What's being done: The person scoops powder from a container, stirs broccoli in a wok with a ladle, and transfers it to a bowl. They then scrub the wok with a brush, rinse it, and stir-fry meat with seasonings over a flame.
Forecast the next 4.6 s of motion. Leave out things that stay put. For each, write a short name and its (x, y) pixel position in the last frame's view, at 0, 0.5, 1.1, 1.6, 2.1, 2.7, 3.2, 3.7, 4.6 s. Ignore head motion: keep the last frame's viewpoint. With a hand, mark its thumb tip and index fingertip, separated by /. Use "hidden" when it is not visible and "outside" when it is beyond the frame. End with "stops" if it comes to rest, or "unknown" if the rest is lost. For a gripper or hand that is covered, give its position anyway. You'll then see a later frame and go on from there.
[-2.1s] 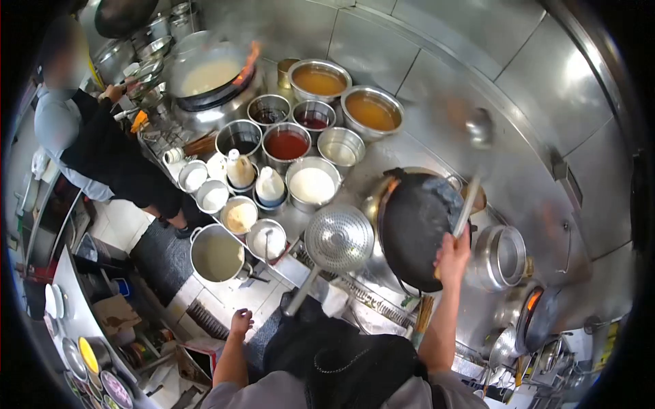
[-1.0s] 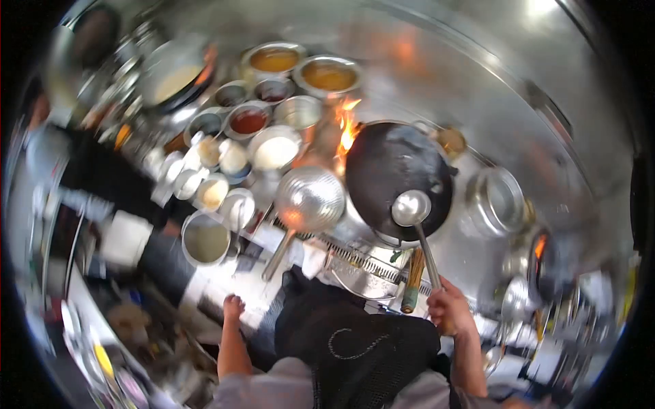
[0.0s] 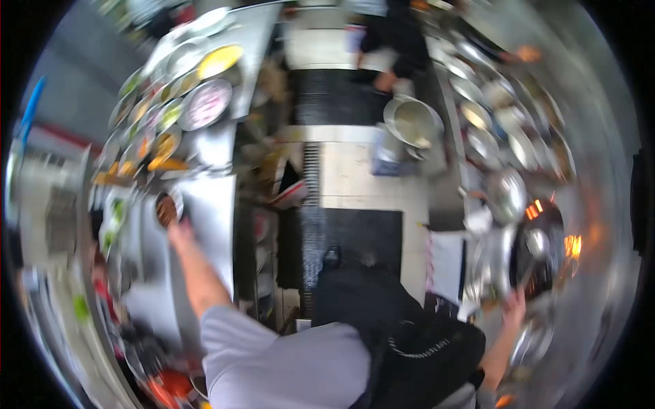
long steel ladle with wooden handle: (527, 271) (531, 287) (533, 316) (538, 317) (562, 200) (549, 137) (575, 171) (541, 278) (539, 306)
small steel meat bowl: (169, 209) (386, 205) (583, 262) (574, 262) (321, 141) hidden hidden hidden hidden
left hand: (171, 214)/(177, 215) (345, 214)/(344, 207) (558, 239)/(564, 239) (552, 234)/(558, 233) (326, 164)/(316, 170) (256, 174)/(248, 185) (345, 118)/(336, 118) (520, 271)/(535, 264) (519, 280)/(523, 277)
right hand: (518, 294)/(518, 289) (514, 296)/(514, 296) (508, 354)/(521, 342) (511, 358)/(526, 347) (546, 228)/(550, 225) (544, 144)/(543, 145) (569, 192)/(567, 191) (524, 307)/(535, 297) (514, 327)/(523, 324)

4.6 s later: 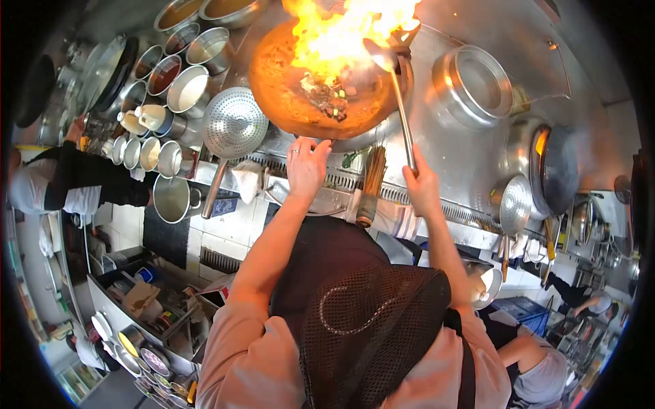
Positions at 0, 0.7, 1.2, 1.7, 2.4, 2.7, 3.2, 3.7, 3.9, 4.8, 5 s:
long steel ladle with wooden handle: (399, 104) (418, 122) (221, 134) (181, 212) (175, 224) (163, 232) (169, 238) (369, 145) (404, 138) (128, 101) (128, 101)
left hand: (329, 149)/(327, 140) (325, 150)/(323, 139) (246, 236)/(243, 227) (195, 320)/(194, 317) (210, 329)/(212, 327) (202, 319)/(202, 316) (208, 280)/(208, 275) (245, 218)/(243, 209) (310, 188)/(305, 159) (167, 118)/(137, 120) (166, 116)/(141, 118)
right hand: (408, 166)/(416, 142) (447, 175)/(443, 150) (273, 210)/(270, 181) (198, 228)/(195, 214) (186, 235)/(190, 234) (179, 246)/(182, 242) (222, 266)/(222, 256) (392, 194)/(394, 170) (431, 206)/(436, 176) (142, 112)/(147, 97) (138, 110)/(145, 97)

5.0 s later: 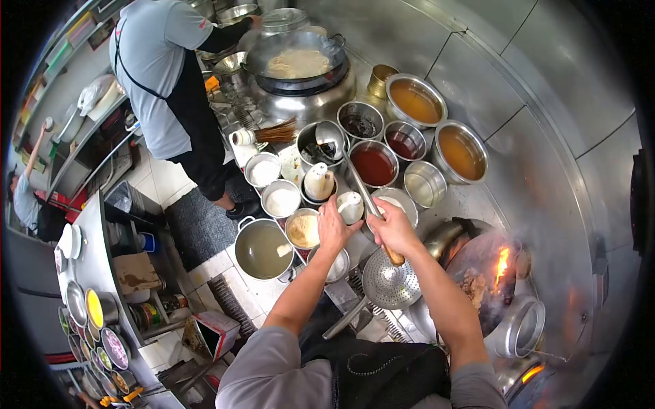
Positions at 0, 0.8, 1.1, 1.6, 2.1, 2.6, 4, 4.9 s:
long steel ladle with wooden handle: (356, 179) (378, 176) (412, 210) (483, 357) (484, 357) (478, 294) (389, 157) (470, 352)
translucent sauce bottle with white cap: (350, 207) (339, 227) (332, 242) (442, 308) (454, 310) (349, 219) (345, 211) (345, 211)
dark sauce bottle with white cap: (318, 181) (318, 181) (318, 181) (318, 181) (318, 181) (318, 181) (319, 181) (432, 293)
left hand: (359, 220)/(334, 192) (357, 239)/(320, 207) (358, 264)/(323, 227) (458, 325)/(447, 304) (464, 329)/(457, 306) (367, 243)/(345, 202) (333, 189)/(304, 165) (448, 308)/(450, 285)
right hand: (369, 217)/(374, 198) (391, 222)/(395, 200) (433, 267)/(428, 244) (463, 402)/(473, 389) (463, 398)/(477, 386) (456, 346)/(470, 331) (395, 185)/(399, 175) (447, 390)/(458, 379)

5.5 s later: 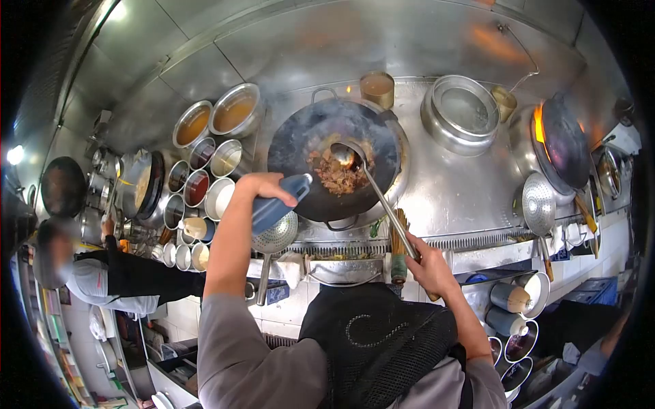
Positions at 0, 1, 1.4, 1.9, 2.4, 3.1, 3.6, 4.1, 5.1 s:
long steel ladle with wooden handle: (382, 200) (345, 200) (326, 186) (365, 229) (378, 179) (411, 180) (191, 226) (185, 363) (174, 328)
dark sauce bottle with white cap: (276, 204) (173, 249) (159, 241) (180, 232) stops
left hand: (296, 202)/(289, 184) (179, 246)/(164, 234) (164, 233)/(149, 241) (177, 229)/(161, 236) (350, 233)/(347, 222) (346, 229)/(342, 224) (184, 204)/(189, 211) (162, 371)/(175, 375) (158, 330)/(166, 334)
right hand: (409, 259)/(410, 233) (362, 243)/(366, 223) (360, 229)/(353, 207) (402, 296)/(391, 259) (385, 224)/(396, 207) (449, 220)/(439, 201) (244, 227)/(233, 198) (229, 278)/(219, 275) (220, 264)/(222, 263)

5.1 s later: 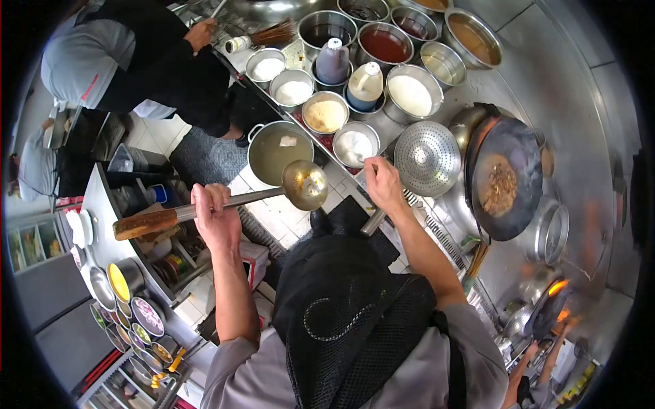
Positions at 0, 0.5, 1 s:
long steel ladle with wooden handle: (237, 200) (240, 213) (242, 206)
small steel seasoning spoon: (361, 158) (363, 147) (395, 157)
left hand: (196, 185)/(207, 199) (199, 200)/(210, 214) (200, 194)/(212, 208)
right hand: (372, 159)/(371, 156) (371, 146)/(368, 145) (408, 154)/(402, 152)

